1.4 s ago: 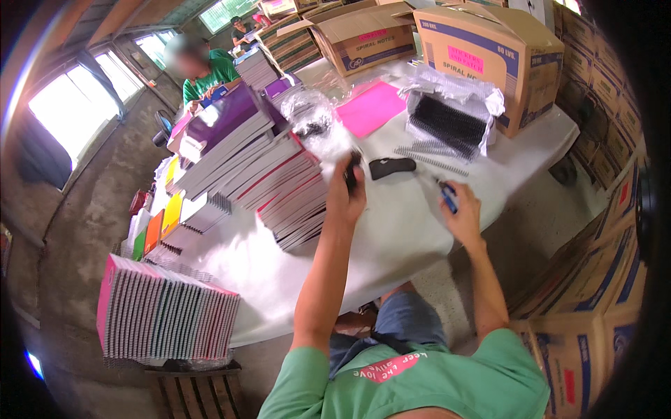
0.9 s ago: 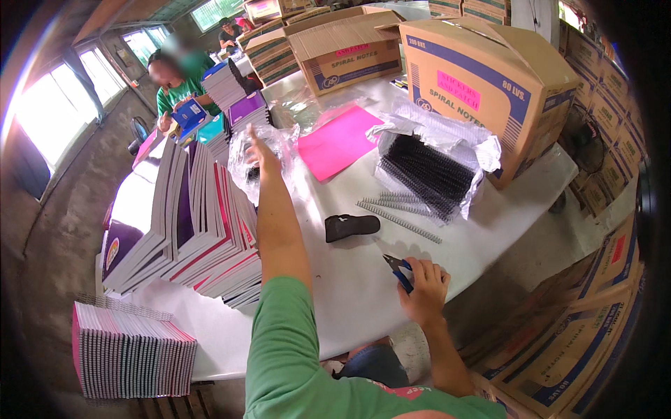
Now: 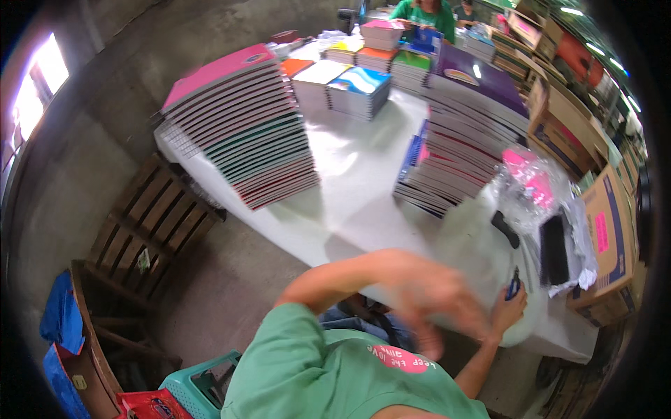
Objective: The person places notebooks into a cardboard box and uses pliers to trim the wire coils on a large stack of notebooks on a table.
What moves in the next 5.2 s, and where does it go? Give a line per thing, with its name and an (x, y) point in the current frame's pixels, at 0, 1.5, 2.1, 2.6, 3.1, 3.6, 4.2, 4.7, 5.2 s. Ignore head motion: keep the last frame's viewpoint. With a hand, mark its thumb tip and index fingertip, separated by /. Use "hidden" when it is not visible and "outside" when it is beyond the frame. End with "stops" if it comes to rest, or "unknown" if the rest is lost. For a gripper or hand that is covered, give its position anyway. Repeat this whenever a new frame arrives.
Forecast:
blue-handled pliers: (514, 285) (240, 163) (228, 157) (227, 158) (240, 161) (232, 150) (221, 154) (223, 145) (220, 150)
left hand: (431, 353)/(486, 330) (202, 145)/(209, 142) (202, 148)/(208, 144) (201, 153)/(207, 153) (206, 164)/(207, 161) (191, 134)/(203, 137) (187, 133)/(199, 139) stops
right hand: (507, 290)/(522, 283) (247, 175)/(244, 153) (237, 172)/(234, 148) (241, 166)/(234, 149) (241, 171)/(241, 147) (235, 163)/(233, 137) (224, 168)/(226, 145) (230, 159)/(227, 135) (229, 161)/(226, 139)

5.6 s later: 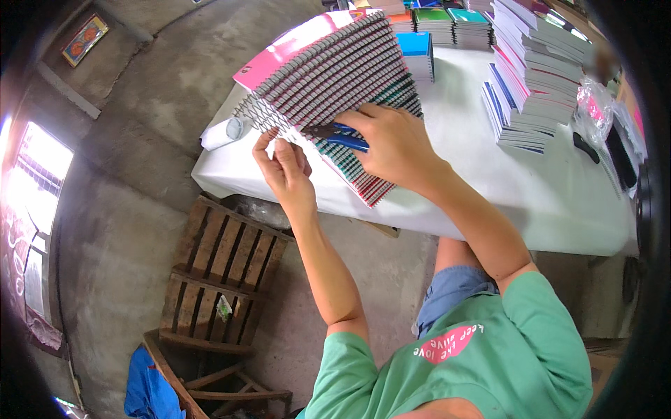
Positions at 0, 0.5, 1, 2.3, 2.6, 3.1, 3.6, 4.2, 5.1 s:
blue-handled pliers: (335, 135) (327, 129) (322, 136) (324, 130) (312, 125) (306, 129) (328, 116) (313, 117) (306, 108)
left hand: (276, 140)/(282, 137) (276, 137)/(280, 132) (275, 139)/(280, 133) (267, 122)/(267, 119) (267, 126)/(267, 123) (253, 150)/(261, 140) (246, 136)/(255, 123) (260, 112)/(269, 116) (257, 116)/(262, 109)
right hand: (354, 147)/(342, 124) (348, 141)/(335, 107) (332, 149)/(327, 121) (343, 145)/(327, 113) (331, 137)/(320, 102) (331, 140)/(318, 114) (343, 127)/(333, 94) (334, 128)/(320, 101) (329, 121)/(313, 88)

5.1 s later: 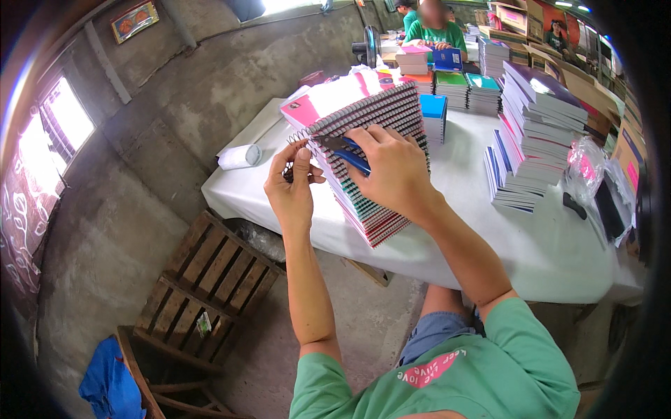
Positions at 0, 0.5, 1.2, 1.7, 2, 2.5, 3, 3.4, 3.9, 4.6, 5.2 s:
blue-handled pliers: (343, 150) (347, 146) (339, 140) (333, 144) (340, 153) (579, 247) (585, 250) (600, 257) (428, 230) (393, 259) (387, 262)
bunch of black wire offcuts: (289, 174) (292, 193) (280, 160) (271, 160) (254, 172) (532, 268) (590, 170) hidden hidden hidden hidden
left hand: (304, 147)/(306, 142) (278, 171)/(287, 164) (301, 135)/(300, 130) (293, 137)/(291, 131) (248, 161)/(252, 146) (536, 252)/(539, 255) (594, 182)/(590, 185) (503, 331)/(517, 296) outside (338, 250)/(350, 251) (338, 248)/(350, 250)
right hand: (360, 164)/(352, 134) (363, 157)/(355, 128) (353, 155)/(347, 123) (350, 159)/(341, 139) (355, 164)/(351, 128) (572, 251)/(584, 236) (578, 257)/(591, 244) (593, 253)/(603, 242) (431, 245)/(419, 225) (395, 271)/(388, 252) (386, 272)/(383, 254)

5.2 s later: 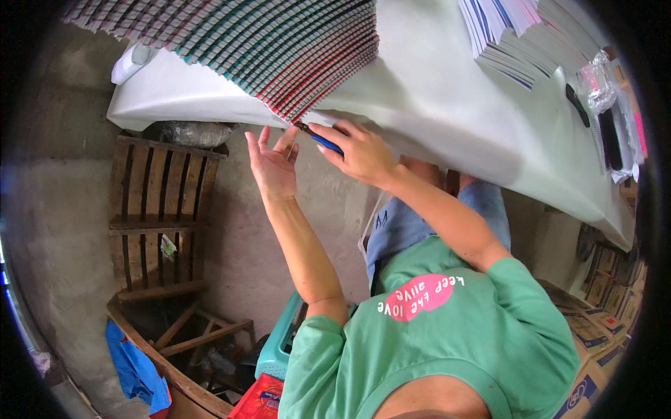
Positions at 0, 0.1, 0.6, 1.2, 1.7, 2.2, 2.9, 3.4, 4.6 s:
blue-handled pliers: (322, 138) (326, 151) (319, 130) (319, 132) (312, 138) (315, 129) (306, 136) (323, 130) (310, 126)
left hand: (247, 133)/(270, 127) (248, 132)/(270, 126) (248, 128)/(262, 123) (252, 128)/(266, 119) (258, 126)/(269, 117) (265, 124)/(273, 118) (262, 123)/(260, 120) (260, 123)/(261, 109) (273, 130)/(271, 113)
right hand: (323, 152)/(313, 127) (321, 154)/(314, 130) (323, 147)/(313, 122) (321, 148)/(314, 122) (309, 151)/(303, 129) (317, 146)/(308, 119) (304, 149)/(301, 124) (322, 142)/(313, 113) (310, 140)/(304, 114)

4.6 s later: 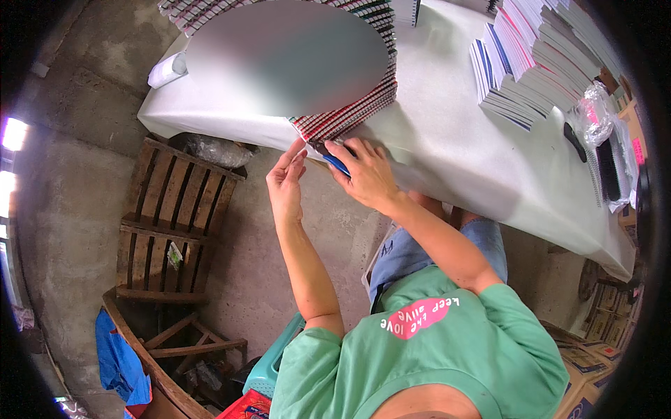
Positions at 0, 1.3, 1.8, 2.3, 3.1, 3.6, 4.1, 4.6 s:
blue-handled pliers: (332, 156) (333, 154) (338, 158) (331, 152) (332, 151) (333, 153) (325, 145) (324, 145)
left hand: (300, 156)/(299, 141) (300, 154)/(293, 139) (303, 152)/(296, 140) (299, 156)/(294, 143) (120, 15)/outside (140, 16)/outside stops
right hand: (331, 168)/(328, 146) (331, 162)/(326, 139) (328, 166)/(332, 140) (329, 161)/(326, 137) (328, 160)/(325, 134) (328, 162)/(328, 132) (323, 163)/(321, 136) (324, 157)/(318, 128)

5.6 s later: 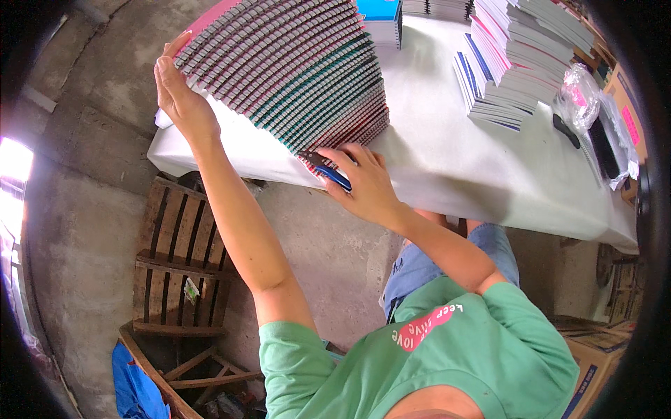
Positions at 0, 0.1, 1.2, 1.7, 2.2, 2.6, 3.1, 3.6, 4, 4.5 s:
blue-handled pliers: (328, 170) (329, 170) (328, 178) (320, 159) (325, 163) (316, 154) (309, 149) (314, 148) (320, 151) (307, 149)
right hand: (327, 182)/(322, 155) (328, 180)/(323, 152) (320, 177)/(314, 153) (320, 170)/(315, 141) (317, 172)/(317, 145) (314, 166)/(309, 138) (313, 162)/(306, 131) (313, 160)/(307, 133) (318, 163)/(314, 131) (310, 161)/(303, 130)

